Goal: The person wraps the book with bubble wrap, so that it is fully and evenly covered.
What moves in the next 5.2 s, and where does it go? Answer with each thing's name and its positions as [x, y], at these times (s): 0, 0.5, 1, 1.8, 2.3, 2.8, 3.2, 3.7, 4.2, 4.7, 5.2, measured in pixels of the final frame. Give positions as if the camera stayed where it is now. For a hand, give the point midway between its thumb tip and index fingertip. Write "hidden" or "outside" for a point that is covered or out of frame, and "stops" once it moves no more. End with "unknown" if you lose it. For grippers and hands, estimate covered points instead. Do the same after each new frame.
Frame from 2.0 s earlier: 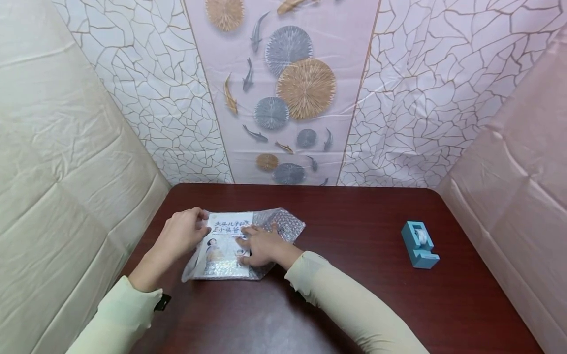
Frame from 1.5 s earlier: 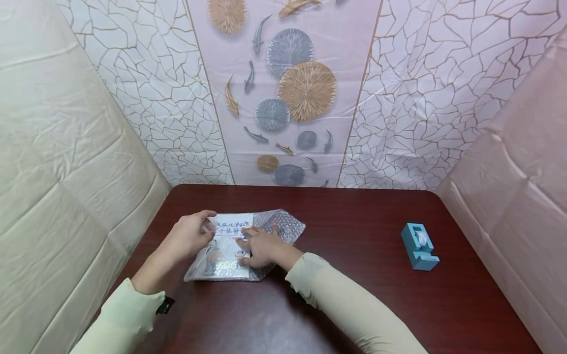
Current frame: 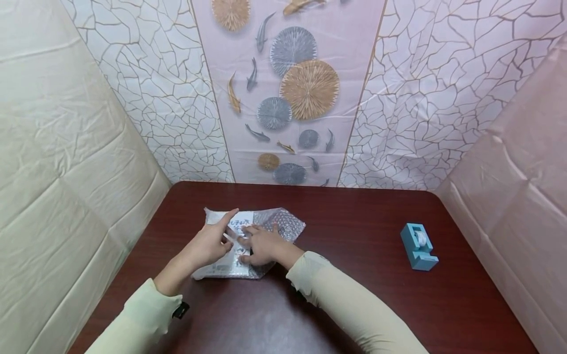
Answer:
left hand: [241, 225] [245, 230] [247, 234] [251, 248] [249, 250] [231, 245] [230, 242] [231, 241] [232, 241] stops

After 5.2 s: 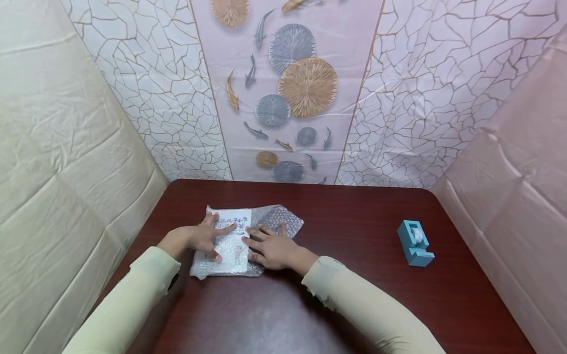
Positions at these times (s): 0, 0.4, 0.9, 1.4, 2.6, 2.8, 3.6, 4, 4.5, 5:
clear bubble wrap sheet: [245, 241] [245, 242] [245, 242] [245, 241] [237, 241] [234, 241] [230, 241] [225, 241] stops
left hand: [235, 240] [234, 240] [234, 240] [235, 240] [239, 241] [236, 242] [234, 241] [231, 235] [232, 233] [233, 229]
right hand: [251, 245] [275, 231] [298, 220] [302, 218] [262, 206] [256, 208] [251, 215] [246, 224] [241, 229] [240, 231]

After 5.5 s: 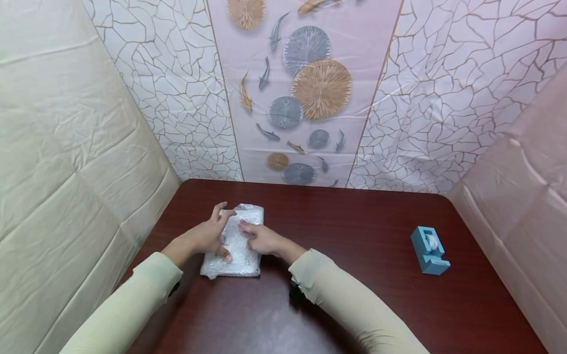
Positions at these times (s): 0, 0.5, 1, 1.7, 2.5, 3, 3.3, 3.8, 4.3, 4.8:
left hand: [241, 234] [237, 238] [238, 240] [240, 240] [236, 248] [234, 251] stops

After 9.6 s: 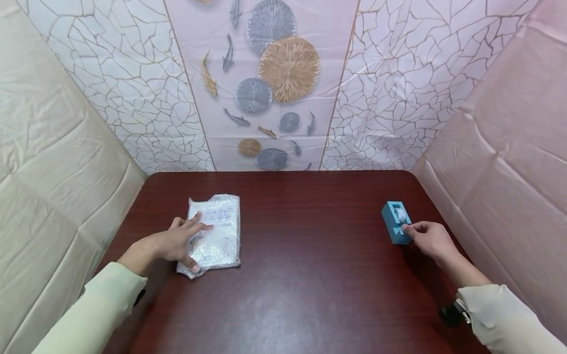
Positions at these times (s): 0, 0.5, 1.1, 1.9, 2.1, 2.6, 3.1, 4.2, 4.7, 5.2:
right hand: [410, 229] [409, 228] [409, 227] [409, 229] [409, 228] [408, 229] [408, 229] [409, 232] [408, 240] [407, 229]

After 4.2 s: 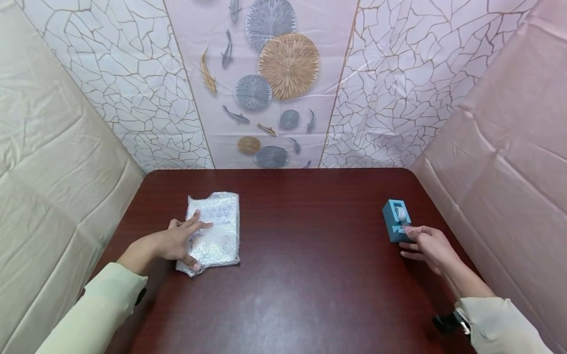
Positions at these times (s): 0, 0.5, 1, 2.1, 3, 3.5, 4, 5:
piece of clear tape: hidden hidden hidden [406, 230] [408, 233] [414, 234] [414, 229] [383, 217]
right hand: [408, 230] [407, 238] [406, 227] [405, 239] [407, 240] [416, 234] [416, 227] [387, 212]

